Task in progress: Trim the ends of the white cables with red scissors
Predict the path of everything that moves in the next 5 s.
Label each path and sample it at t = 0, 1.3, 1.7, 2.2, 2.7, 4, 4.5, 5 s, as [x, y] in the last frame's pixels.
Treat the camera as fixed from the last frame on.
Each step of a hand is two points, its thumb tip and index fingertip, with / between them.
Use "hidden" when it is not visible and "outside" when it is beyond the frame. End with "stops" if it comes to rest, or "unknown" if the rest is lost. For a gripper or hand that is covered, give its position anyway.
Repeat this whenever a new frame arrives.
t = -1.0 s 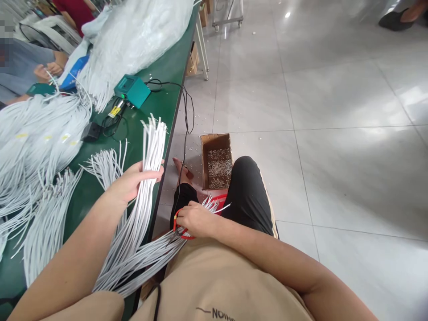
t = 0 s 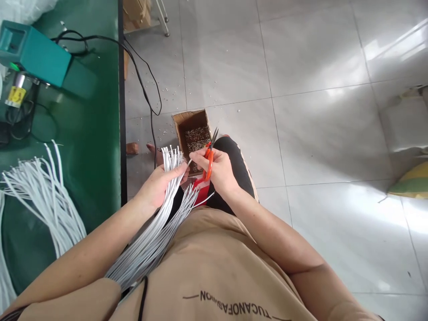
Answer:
red-handled scissors: [209, 158] [199, 161] [203, 163] [199, 166] [194, 167] [201, 159] stops
bundle of white cables: [159, 218] [153, 216] [153, 216] [152, 216] [150, 218] hidden [148, 218] [150, 219]
left hand: [189, 165]/[187, 165] [183, 166]/[183, 150] [183, 165]/[180, 151] [184, 165]/[179, 160] [182, 163]/[177, 161] unknown
right hand: [189, 152]/[194, 158] [202, 158]/[207, 164] [192, 162]/[209, 171] [194, 167]/[205, 171] [191, 171]/[203, 174] [180, 159]/[178, 160] [187, 157]/[188, 160] [179, 158]/[181, 162]

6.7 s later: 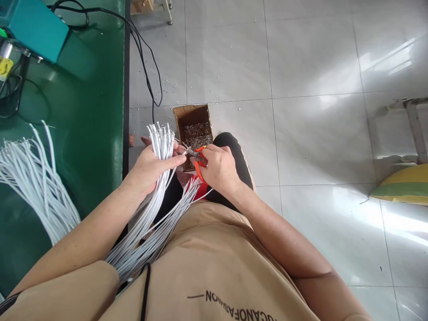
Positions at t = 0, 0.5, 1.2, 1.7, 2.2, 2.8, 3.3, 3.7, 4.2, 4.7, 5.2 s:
red-handled scissors: [198, 159] [195, 159] [210, 150] [210, 152] [210, 149] [209, 139] [206, 144] [205, 145] [196, 152] [196, 153] [205, 147]
left hand: [186, 157]/[179, 147] [187, 156]/[179, 150] [187, 157]/[178, 150] [189, 157]/[180, 151] [188, 157]/[178, 149] [184, 158]/[182, 146] [182, 153]/[172, 148] stops
right hand: [196, 157]/[203, 165] [193, 159]/[201, 163] [190, 151]/[190, 153] [188, 144]/[189, 155] [190, 145]/[190, 147] [192, 132]/[188, 138] [182, 141]/[184, 145] [188, 145]/[189, 149] [196, 152]/[200, 157] [194, 154]/[197, 159] [185, 148]/[185, 154]

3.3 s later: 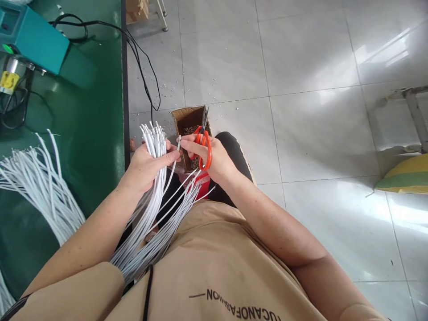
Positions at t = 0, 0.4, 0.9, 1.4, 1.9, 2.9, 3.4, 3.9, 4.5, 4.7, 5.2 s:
red-handled scissors: [204, 143] [203, 144] [195, 152] [195, 153] [203, 146] [200, 144] [201, 142] [199, 143] [192, 153] [193, 153] [204, 144]
right hand: [180, 141]/[183, 145] [187, 145]/[188, 149] [195, 152]/[200, 156] [193, 153]/[197, 159] [184, 148]/[185, 153] [181, 143]/[182, 145] [180, 139]/[180, 145] [176, 142]/[182, 149] [191, 155]/[197, 160] [193, 155]/[198, 159] [189, 143]/[186, 146]

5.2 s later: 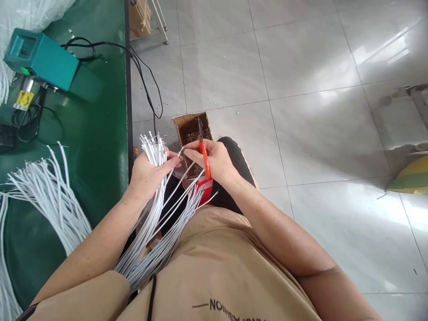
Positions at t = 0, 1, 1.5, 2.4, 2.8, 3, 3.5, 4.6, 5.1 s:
red-handled scissors: [203, 151] [200, 150] [204, 152] [187, 159] [188, 159] [188, 161] [196, 153] [204, 148] [186, 155]
right hand: [189, 151]/[187, 153] [185, 148]/[186, 154] [191, 144]/[188, 142] [186, 159]/[193, 163] [188, 161]/[194, 163] [188, 162]/[196, 166] [180, 155]/[176, 154] [193, 145]/[190, 147] [174, 153]/[174, 154]

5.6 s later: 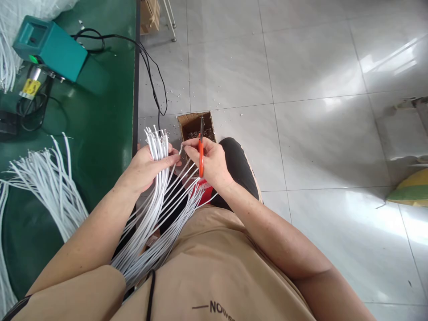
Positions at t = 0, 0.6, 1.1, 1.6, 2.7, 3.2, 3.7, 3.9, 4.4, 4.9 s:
red-handled scissors: [201, 150] [193, 156] [192, 157] [200, 153] [200, 151] [202, 151] [190, 147] [196, 148] [201, 146] [191, 155]
right hand: [187, 148]/[183, 146] [191, 157]/[198, 163] [192, 158]/[199, 162] [190, 151]/[191, 155] [186, 149]/[184, 152] [187, 143]/[188, 145] [177, 145]/[181, 151] [178, 142]/[185, 154] [183, 144]/[189, 155] [192, 156]/[199, 160]

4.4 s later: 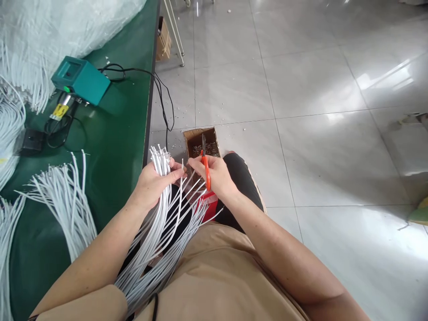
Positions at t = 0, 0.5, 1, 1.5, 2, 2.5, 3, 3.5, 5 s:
red-handled scissors: [205, 164] [196, 171] [198, 175] [204, 163] [201, 166] [201, 166] [201, 166] [196, 173] [204, 167]
right hand: [189, 162]/[194, 172] [196, 172]/[203, 176] [195, 176]/[203, 181] [187, 166]/[185, 167] [184, 165]/[184, 167] [190, 158]/[188, 163] [181, 164]/[183, 169] [195, 174]/[201, 180] [186, 164]/[191, 172]

